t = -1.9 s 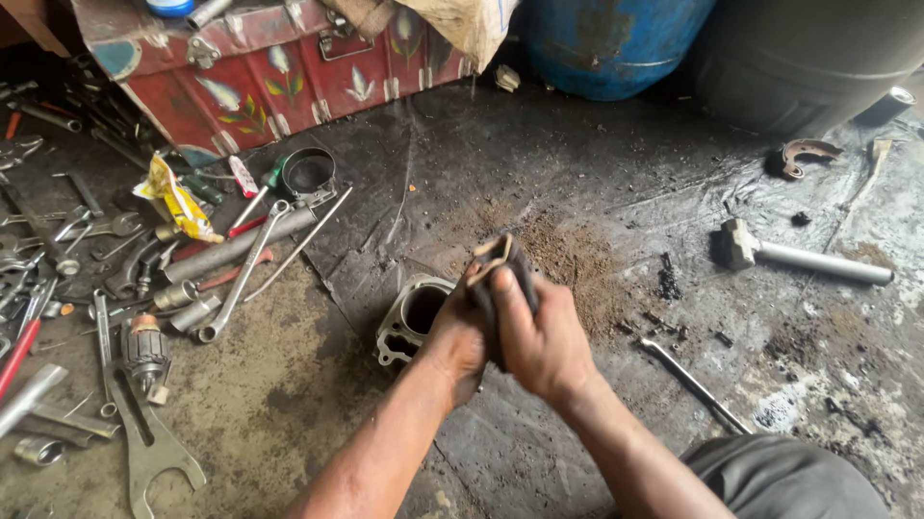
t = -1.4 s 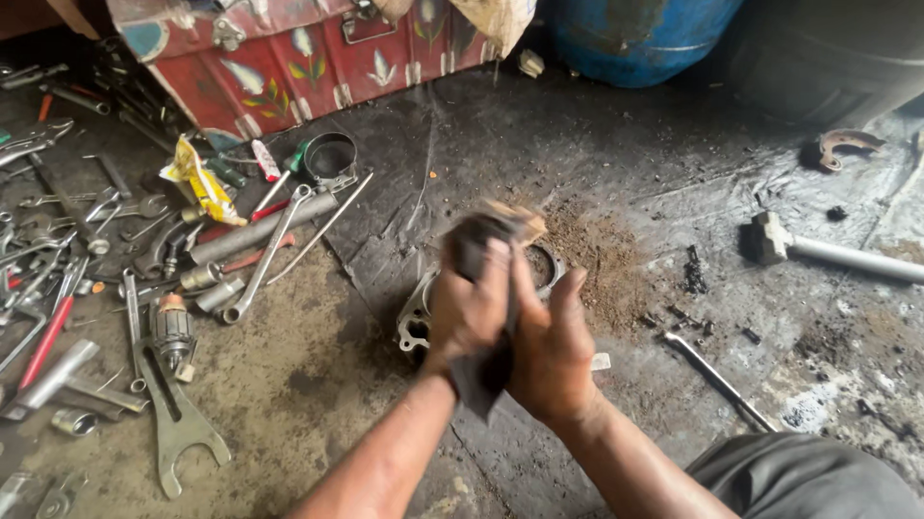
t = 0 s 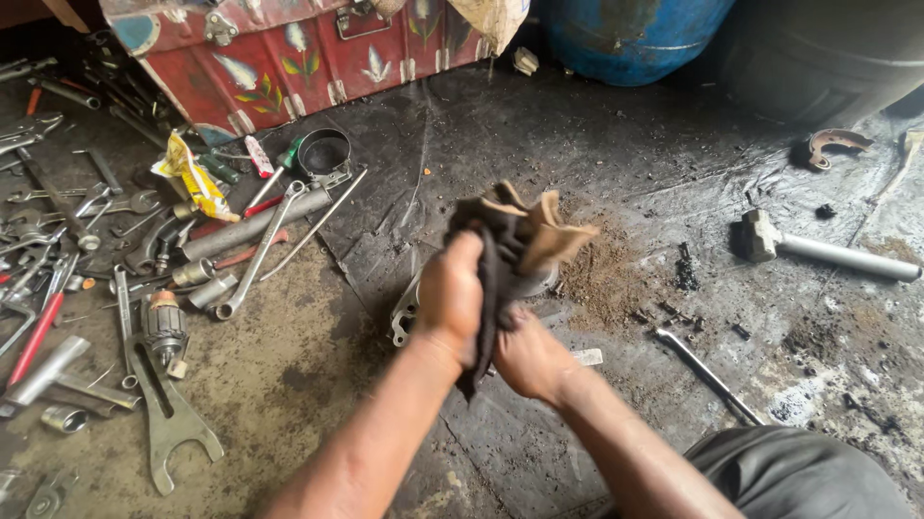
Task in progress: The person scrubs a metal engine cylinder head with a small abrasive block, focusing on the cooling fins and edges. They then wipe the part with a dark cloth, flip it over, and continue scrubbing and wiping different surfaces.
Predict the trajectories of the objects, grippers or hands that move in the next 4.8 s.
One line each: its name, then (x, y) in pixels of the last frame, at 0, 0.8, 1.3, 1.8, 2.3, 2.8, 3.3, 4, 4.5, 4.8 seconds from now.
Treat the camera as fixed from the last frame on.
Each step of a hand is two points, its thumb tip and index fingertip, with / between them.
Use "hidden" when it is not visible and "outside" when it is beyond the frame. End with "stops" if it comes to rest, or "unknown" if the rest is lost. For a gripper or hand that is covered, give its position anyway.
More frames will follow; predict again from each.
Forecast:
dark cloth with tan patch: (505, 259) (585, 267) (549, 308) (549, 308) (385, 222) (377, 259) (375, 258) (446, 367) (477, 352) (520, 428)
metal engine cylinder head: (419, 314) (419, 314) (419, 314) (419, 314) (419, 314) (419, 314) (419, 314) (452, 305) (449, 313) (447, 312)
left hand: (472, 237)/(502, 244) (406, 213)/(512, 175) (465, 255)/(561, 211) (495, 253)/(581, 218) (368, 186)/(368, 171) (373, 213)/(369, 214) (365, 211)/(368, 214) (468, 309)/(450, 245) (462, 330)/(454, 277) (466, 319)/(445, 273)
right hand: (471, 317)/(499, 284) (595, 234)/(563, 224) (546, 276)/(517, 264) (537, 264)/(512, 269) (561, 340)/(607, 194) (524, 343)/(534, 293) (586, 346)/(586, 316) (477, 378)/(460, 362) (488, 383)/(494, 309) (533, 390)/(516, 332)

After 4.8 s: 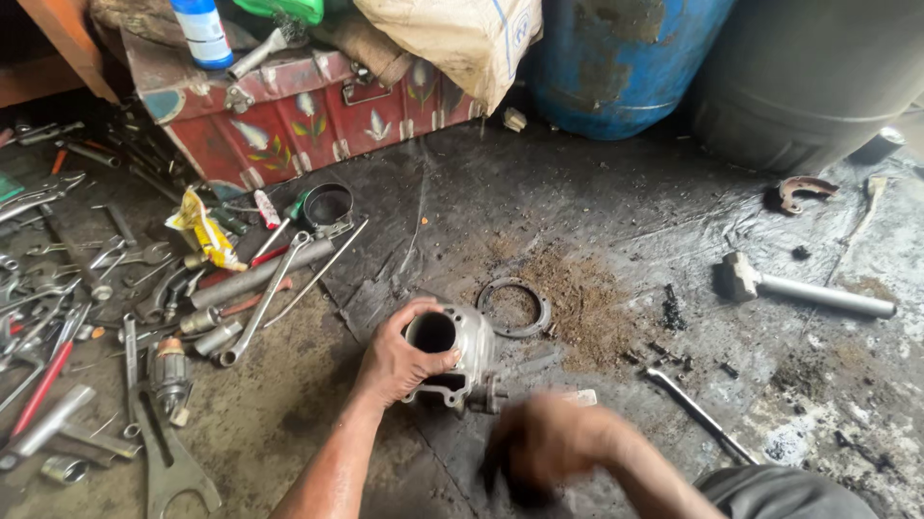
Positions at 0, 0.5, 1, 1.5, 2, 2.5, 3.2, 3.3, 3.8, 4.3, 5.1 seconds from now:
dark cloth with tan patch: (517, 469) (488, 402) (495, 494) (508, 503) stops
metal engine cylinder head: (445, 353) (426, 335) (438, 349) (430, 345) (428, 349) (444, 349) (440, 358) stops
small flat pale abrasive block: (580, 398) (580, 398) (580, 398) (580, 398) (552, 371) (524, 343) (476, 365) (472, 369) (469, 372) stops
left hand: (464, 359)/(443, 315) (443, 324)/(403, 299) (435, 305)/(396, 301) (414, 332)/(390, 289) (433, 357)/(404, 291) (455, 350)/(424, 305) (458, 359)/(434, 314) (454, 353)/(435, 314) (447, 351)/(435, 314) stops
right hand: (530, 429)/(513, 371) (501, 446)/(493, 400) outside/(487, 510) (610, 365)/(588, 360) (586, 377)/(594, 385) (525, 352)/(525, 342) (485, 368)/(478, 369) (480, 373)/(475, 374) (477, 380)/(476, 377) (478, 380)/(478, 377) (477, 383)/(476, 367)

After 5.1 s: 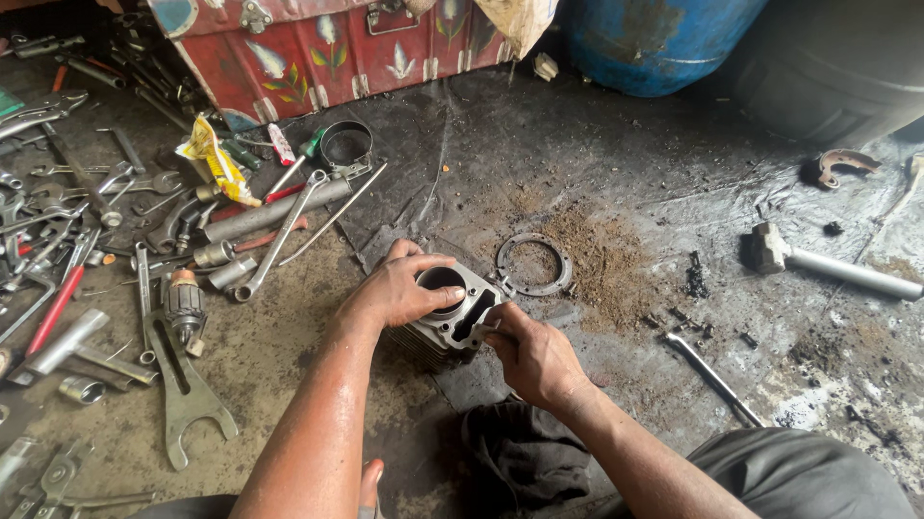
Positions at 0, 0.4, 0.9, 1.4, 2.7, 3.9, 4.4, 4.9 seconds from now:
small flat pale abrasive block: (484, 330) (476, 332) hidden hidden (495, 306) (492, 294) stops
left hand: (460, 300)/(448, 264) (452, 373)/(479, 310) (442, 355)/(473, 317) (444, 358)/(478, 321) (417, 337)/(441, 259) (451, 349)/(442, 256) stops
right hand: (492, 336)/(492, 320) (487, 333)/(486, 328) (493, 333)/(480, 328) (499, 341)/(484, 341) (500, 313)/(493, 288) (498, 304)/(489, 293) (502, 302)/(497, 291) (502, 303)/(489, 296)

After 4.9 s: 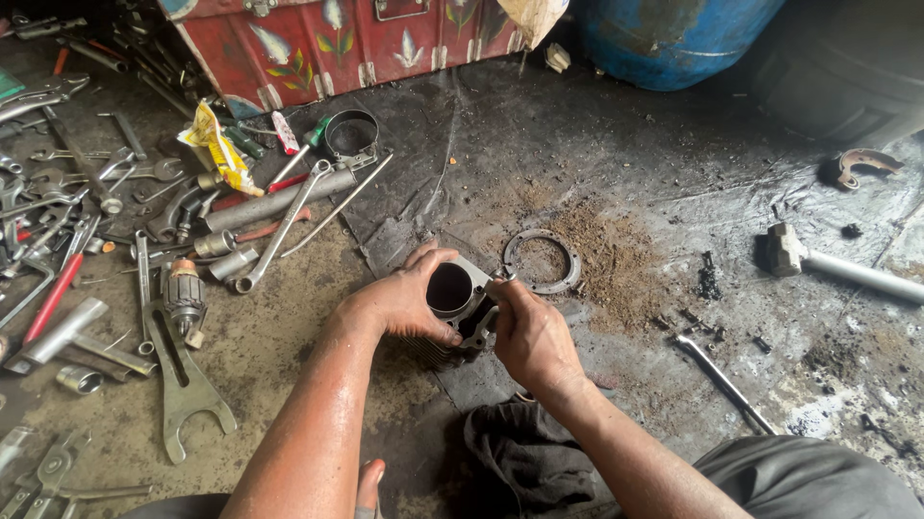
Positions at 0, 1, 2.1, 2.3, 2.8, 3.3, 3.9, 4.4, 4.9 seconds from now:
small flat pale abrasive block: (497, 287) (519, 284) (482, 313) (474, 275) (475, 293) hidden hidden hidden hidden
left hand: (455, 348)/(450, 248) (455, 342)/(453, 248) (458, 340)/(450, 245) (454, 339)/(449, 247) (445, 344)/(452, 246) (439, 345)/(448, 245) stops
right hand: (509, 297)/(497, 289) (537, 284)/(514, 278) (487, 312)/(483, 317) (483, 302)/(477, 290) (483, 316)/(477, 288) (474, 338)/(462, 329) (496, 304)/(482, 302) (496, 302)/(481, 309) (497, 312)/(469, 309)

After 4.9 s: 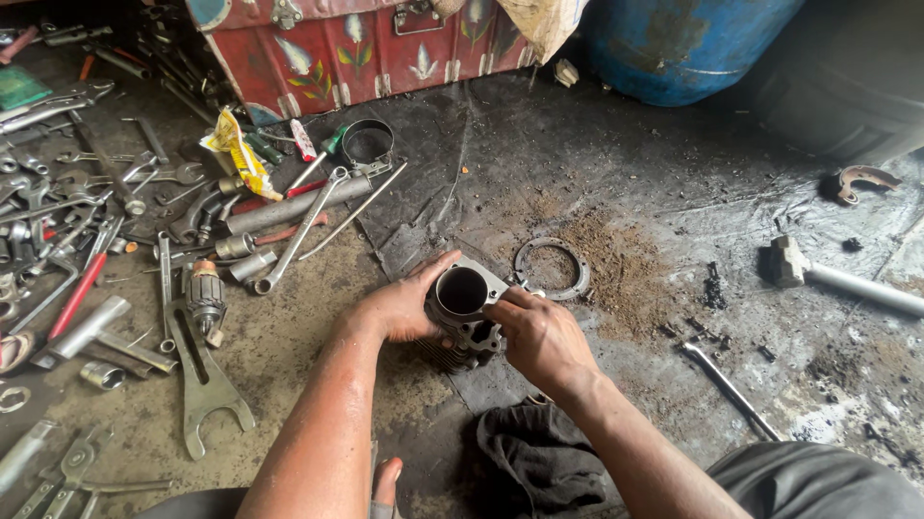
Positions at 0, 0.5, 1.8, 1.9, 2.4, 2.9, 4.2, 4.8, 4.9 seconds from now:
dark cloth with tan patch: (537, 456) (537, 456) (537, 456) (537, 456) (537, 456) (537, 456) (526, 349) (473, 383) (484, 387)
metal engine cylinder head: (466, 310) (464, 311) (464, 312) (463, 312) (464, 310) (465, 312) (491, 307) (476, 321) (474, 319)
left hand: (449, 347)/(457, 243) (444, 344)/(454, 243) (447, 351)/(453, 245) (446, 350)/(453, 245) (452, 351)/(452, 245) (448, 349)/(453, 246) (473, 353)/(475, 277) (436, 373)/(476, 280) (437, 374)/(477, 280)
right hand: (509, 316)/(482, 313) (510, 320)/(482, 320) (511, 311)/(478, 310) (506, 309)/(481, 309) (518, 310)/(485, 312) (518, 321)/(484, 324) (524, 342)/(531, 322) (476, 394)/(463, 374) (498, 376)/(490, 353)

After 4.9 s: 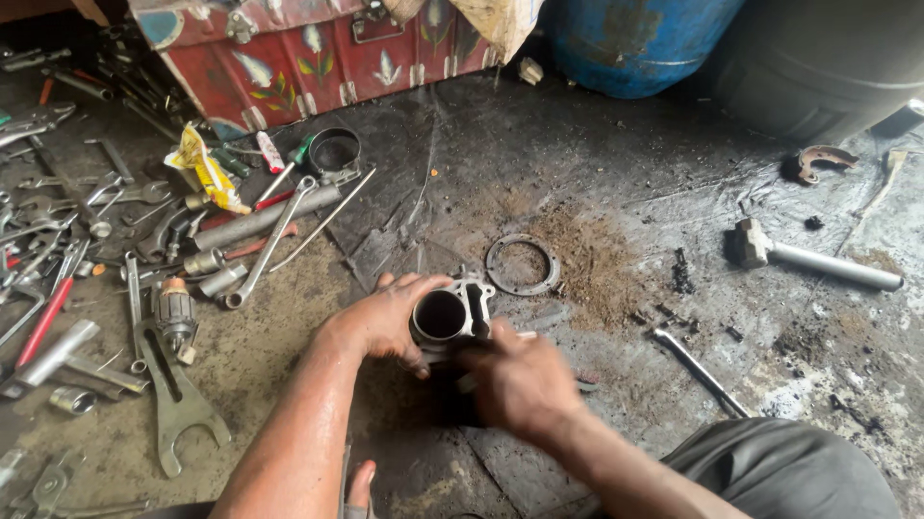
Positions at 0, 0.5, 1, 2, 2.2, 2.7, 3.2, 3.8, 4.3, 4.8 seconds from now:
dark cloth with tan patch: (456, 386) (500, 316) (521, 323) (541, 326) (511, 328) (538, 313) (543, 337) (543, 337) (532, 315) (526, 302)
metal engine cylinder head: (449, 320) (450, 323) (451, 324) (458, 320) (456, 321) (454, 303) (523, 251) (557, 257) (485, 293) (410, 249)
left hand: (416, 377)/(450, 280) (420, 378)/(448, 277) (420, 380)/(445, 279) (437, 385)/(441, 268) (452, 385)/(448, 264) (462, 325)/(421, 250) (540, 285)/(443, 184) (479, 234)/(499, 224) (411, 215)/(473, 238) (315, 212)/(362, 205)
right hand: (474, 375)/(466, 352) (497, 364)/(461, 350) (517, 353)/(490, 356) (527, 289)/(538, 281) (502, 305)/(519, 305) (536, 317)/(542, 308) (628, 250)/(515, 221) (624, 243)/(542, 241) (583, 233)/(488, 246) (544, 339)/(532, 344)

